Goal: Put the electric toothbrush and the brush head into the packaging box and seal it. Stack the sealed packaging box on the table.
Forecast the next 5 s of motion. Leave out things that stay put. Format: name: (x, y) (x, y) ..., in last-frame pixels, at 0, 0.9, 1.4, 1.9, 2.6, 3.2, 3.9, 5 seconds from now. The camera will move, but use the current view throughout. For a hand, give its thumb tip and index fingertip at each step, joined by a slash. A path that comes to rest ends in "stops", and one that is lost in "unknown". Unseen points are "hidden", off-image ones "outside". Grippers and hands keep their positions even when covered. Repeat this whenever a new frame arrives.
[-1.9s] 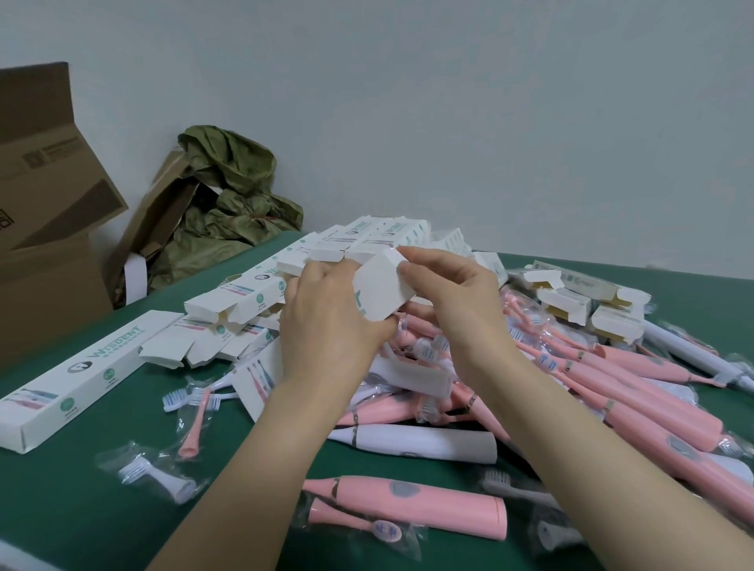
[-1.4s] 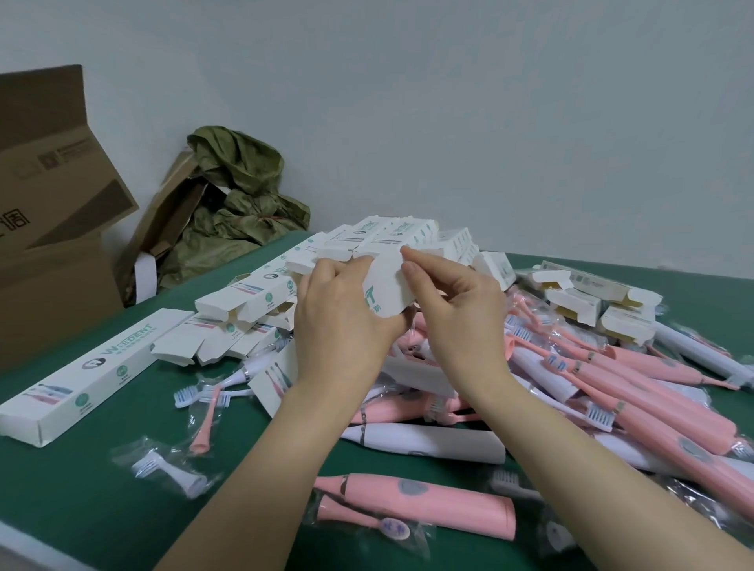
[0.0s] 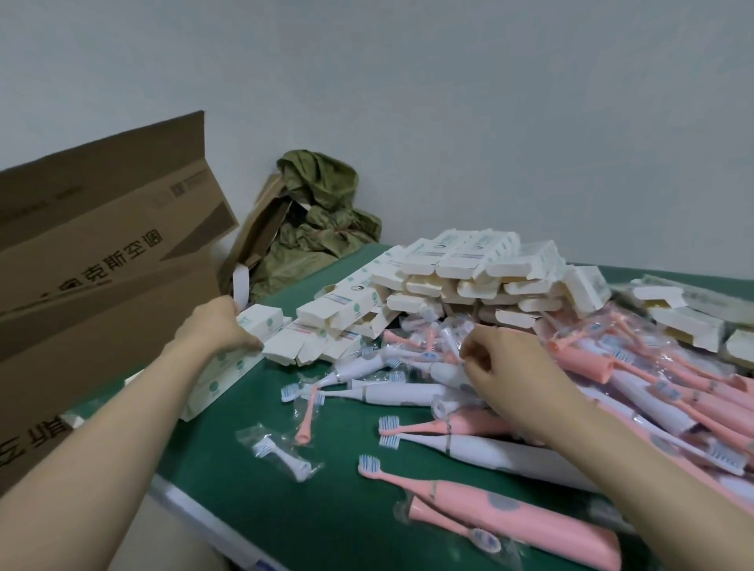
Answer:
white toothbrush packaging box: (224, 359) (236, 347) stops
white toothbrush packaging box: hidden (533, 245) (536, 245) (478, 172) (471, 287) (454, 295) (459, 253) (486, 282)
left hand: (259, 346)/(239, 325) (489, 230)/(506, 220) (433, 294)/(460, 250) (504, 176)/(436, 136) (557, 259)/(538, 219) (509, 285)/(497, 224) (385, 247)/(337, 231) (481, 241)/(482, 275)
right hand: (470, 352)/(459, 355) (523, 298)/(518, 312) (539, 259)/(524, 252) (540, 225)/(526, 250) (544, 221)/(530, 180) (512, 259)/(504, 211) (537, 257)/(530, 270) (501, 266)/(486, 257)

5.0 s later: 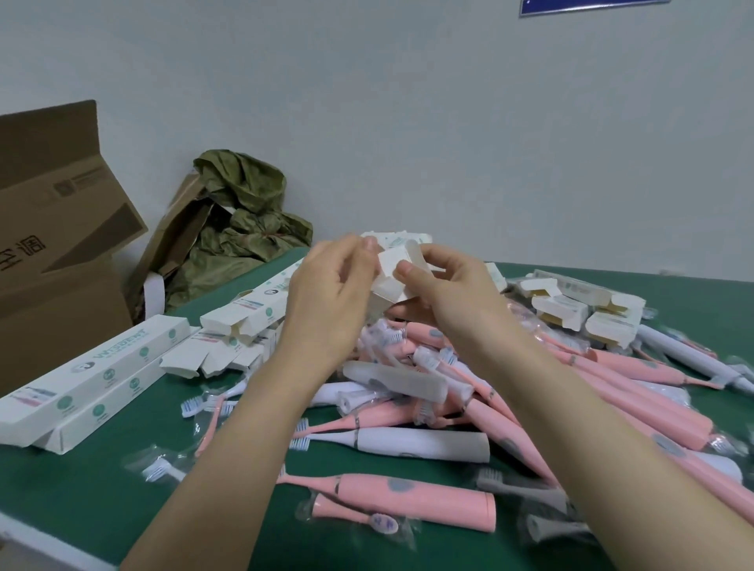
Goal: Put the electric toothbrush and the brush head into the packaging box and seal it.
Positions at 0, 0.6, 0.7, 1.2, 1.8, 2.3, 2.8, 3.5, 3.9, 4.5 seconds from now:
white toothbrush packaging box: (383, 280) (281, 327) (273, 330) (258, 324) (288, 319) (293, 306) (291, 309) (309, 323) stops
white electric toothbrush: (389, 378) (389, 378) (385, 378) (439, 251) (418, 254) (339, 281) (344, 293) hidden hidden hidden
left hand: (373, 241)/(378, 274) (366, 300)/(358, 262) (353, 294)/(339, 257) (347, 291)/(330, 254) (372, 300)/(354, 253) (358, 282)/(324, 232) (364, 296)/(336, 240) (387, 313)/(372, 253) (400, 324)/(381, 264) (381, 327)/(366, 260)
right hand: (397, 265)/(384, 257) (383, 356)/(387, 331) (410, 414)/(416, 381) (486, 222)/(492, 213) (463, 225)/(471, 202) (400, 273)/(382, 277) (369, 351)/(382, 345) (429, 281)/(432, 295) (402, 274)/(382, 271) (382, 307)/(358, 312)

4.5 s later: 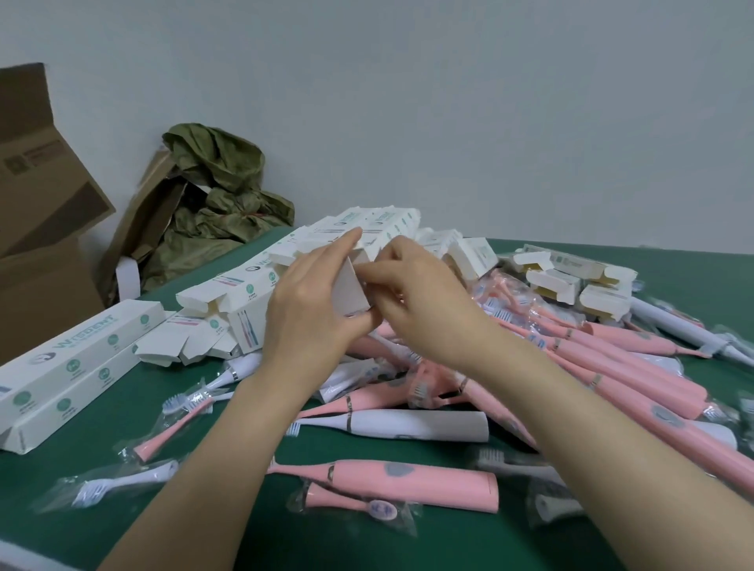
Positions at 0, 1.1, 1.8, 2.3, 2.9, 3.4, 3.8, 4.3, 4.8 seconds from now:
white toothbrush packaging box: (295, 304) (320, 294) (309, 285) (304, 288) (305, 294) (327, 275) (321, 278) (327, 283) (335, 281)
white electric toothbrush: hidden (356, 285) hidden hidden hidden (387, 278) hidden hidden hidden
wrapped white brush head: hidden hidden (397, 250) (375, 251) hidden hidden hidden hidden hidden
left hand: (372, 305)/(354, 233) (372, 296)/(341, 223) (384, 287)/(351, 221) (383, 290)/(358, 226) (391, 300)/(367, 225) (393, 299)/(382, 224) (403, 269)/(388, 229) (382, 301)/(366, 240) (391, 301)/(377, 231)
right hand: (372, 283)/(347, 289) (352, 331)/(351, 311) (414, 241)/(415, 230) (382, 253)/(361, 218) (377, 256)/(359, 255) (417, 224)/(415, 258) (386, 240)/(366, 210) (398, 250)/(387, 205) (414, 246)/(404, 207)

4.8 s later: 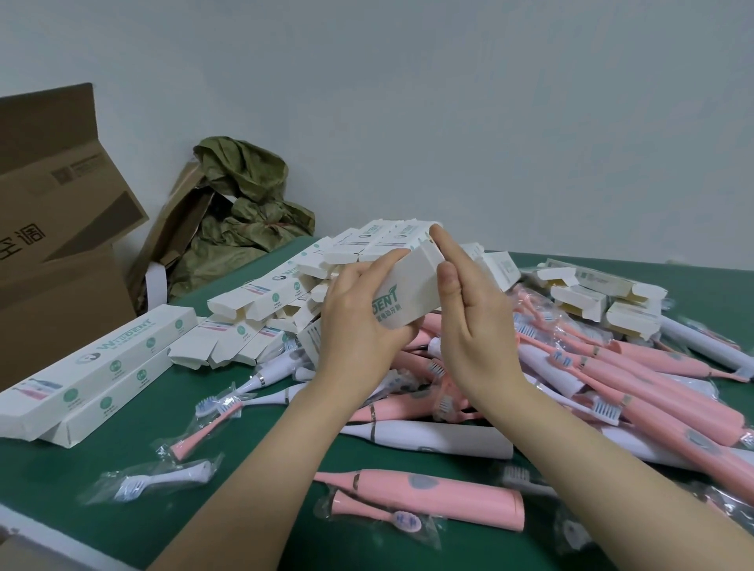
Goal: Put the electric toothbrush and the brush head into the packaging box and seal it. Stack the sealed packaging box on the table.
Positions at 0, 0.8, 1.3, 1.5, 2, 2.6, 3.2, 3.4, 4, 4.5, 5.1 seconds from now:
white toothbrush packaging box: (377, 300) (239, 173) (102, 329) (119, 328) (111, 336) stops
white toothbrush packaging box: hidden hidden hidden hidden (373, 235) (432, 195) (455, 230) (427, 216) (367, 280) (372, 278) (332, 217)
left hand: (415, 315)/(403, 246) (276, 212)/(232, 160) (172, 333)/(133, 299) (172, 341)/(127, 295) (383, 275)/(382, 246) (385, 172)/(426, 160) (512, 312)/(449, 186) (474, 229)/(425, 164) (444, 265)/(420, 234) (442, 262)/(412, 220) (291, 161)/(265, 138)
right hand: (441, 263)/(431, 225) (433, 307)/(422, 303) (415, 322)/(403, 310) (416, 327)/(401, 316) (421, 326)/(408, 320) (436, 258)/(477, 174) (469, 266)/(472, 207) (436, 279)/(415, 250) (430, 236)/(400, 231) (452, 245)/(446, 194) (438, 249)/(428, 269)

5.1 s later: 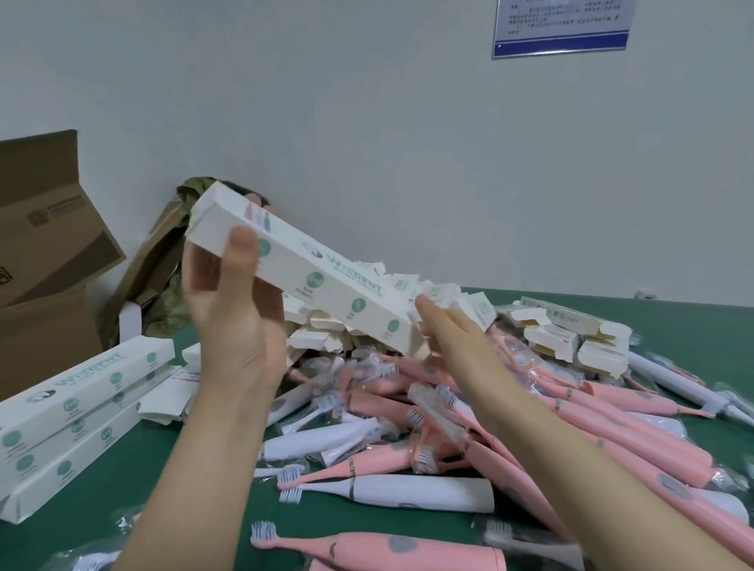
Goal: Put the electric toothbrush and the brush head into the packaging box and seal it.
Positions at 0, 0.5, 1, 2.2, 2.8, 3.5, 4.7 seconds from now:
white toothbrush packaging box: (309, 271) (324, 350) (325, 372) (255, 338) (270, 358) (279, 371) (274, 331)
pink electric toothbrush: (382, 407) (382, 407) (382, 407) hidden (397, 298) (414, 267) (304, 304)
left hand: (267, 228)/(244, 200) (376, 338)/(354, 277) (389, 349)/(393, 384) (302, 313)/(281, 280) (336, 334)/(315, 296) (361, 328)/(345, 292) (327, 308)/(306, 276)
right hand: (413, 297)/(404, 315) (387, 326)/(400, 350) (414, 342)/(386, 357) (362, 380)/(353, 376) (402, 235)/(409, 239) (463, 225)/(471, 216) (342, 373)/(338, 371)

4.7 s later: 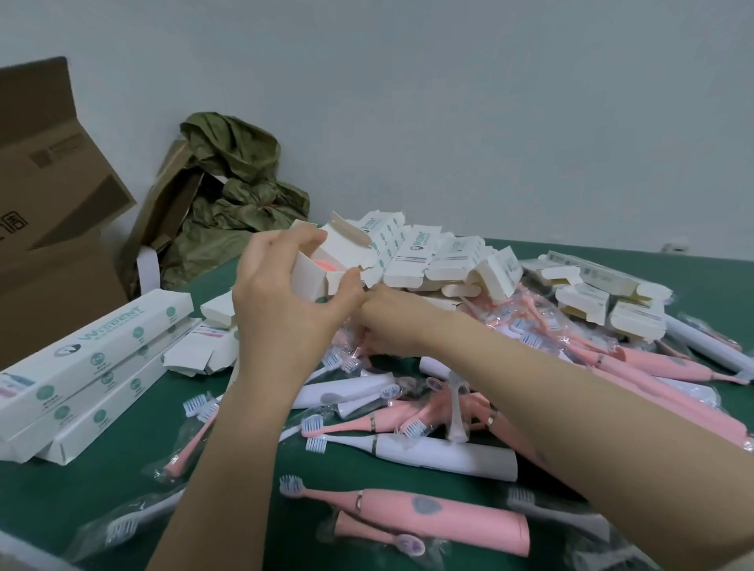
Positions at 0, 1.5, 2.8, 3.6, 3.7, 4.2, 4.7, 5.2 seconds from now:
white toothbrush packaging box: (295, 294) (314, 326) (255, 275) (297, 327) (297, 331) (308, 333) (309, 332) (345, 302)
pink electric toothbrush: (325, 265) hidden (266, 257) hidden hidden hidden (379, 299) (366, 303)
wrapped pink brush head: hidden hidden hidden (382, 216) (384, 226) (398, 249) (394, 246) (385, 221)
left hand: (351, 270)/(327, 234) (392, 303)/(359, 235) (292, 254)/(234, 202) (380, 290)/(342, 242) (381, 296)/(343, 247) (391, 309)/(359, 243) (392, 308)/(355, 238) (396, 306)/(347, 227)
right hand: (363, 332)/(358, 329) (356, 258)/(368, 270) (338, 315)/(350, 328) (353, 219)/(359, 229) (350, 239)/(366, 245) (378, 263)/(411, 250) (403, 230)/(394, 239) (380, 223)/(405, 219)

